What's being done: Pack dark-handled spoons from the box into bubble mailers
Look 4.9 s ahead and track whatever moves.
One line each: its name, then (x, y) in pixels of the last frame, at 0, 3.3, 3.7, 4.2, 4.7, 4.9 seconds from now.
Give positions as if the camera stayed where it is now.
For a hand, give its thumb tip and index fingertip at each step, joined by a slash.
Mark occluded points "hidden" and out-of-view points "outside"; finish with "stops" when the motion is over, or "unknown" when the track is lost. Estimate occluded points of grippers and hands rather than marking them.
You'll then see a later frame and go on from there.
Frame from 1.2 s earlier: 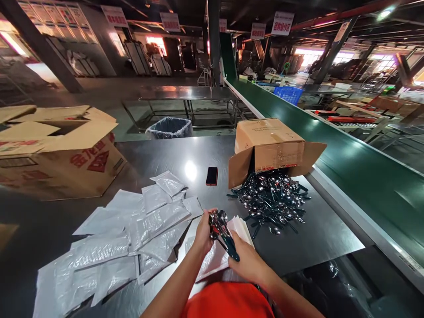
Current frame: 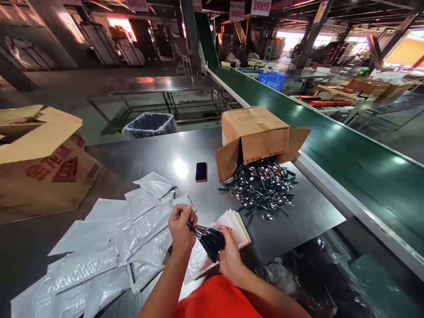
bunch of dark-handled spoons: (209, 238) (207, 225) (207, 230) (210, 233) (213, 238) (212, 239)
left hand: (192, 204)/(187, 212) (204, 230)/(205, 237) (201, 234)/(202, 243) (205, 236)/(205, 243) (208, 239)/(210, 244) (208, 240)/(210, 245)
right hand: (222, 227)/(219, 230) (223, 225)/(222, 222) (221, 226)/(214, 216) (223, 225)/(219, 217) (224, 227)/(218, 220) (219, 231)/(212, 217)

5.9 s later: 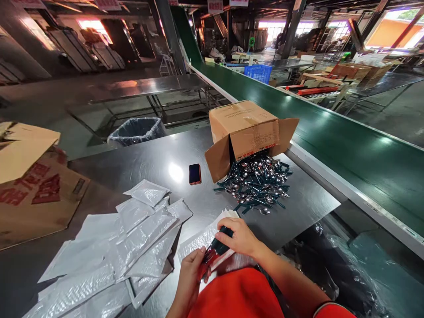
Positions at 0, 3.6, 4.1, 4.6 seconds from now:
white bubble mailer: (204, 243) hidden hidden (201, 269)

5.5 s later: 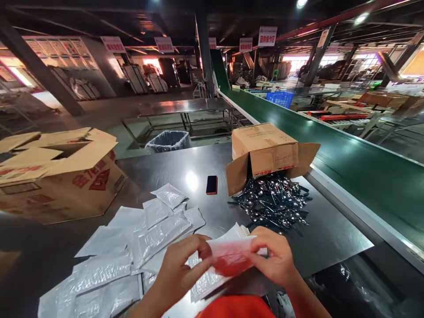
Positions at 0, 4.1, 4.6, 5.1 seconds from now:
white bubble mailer: (230, 254) hidden (138, 216) (138, 216)
small bunch of dark-handled spoons: hidden hidden (258, 229) (231, 236)

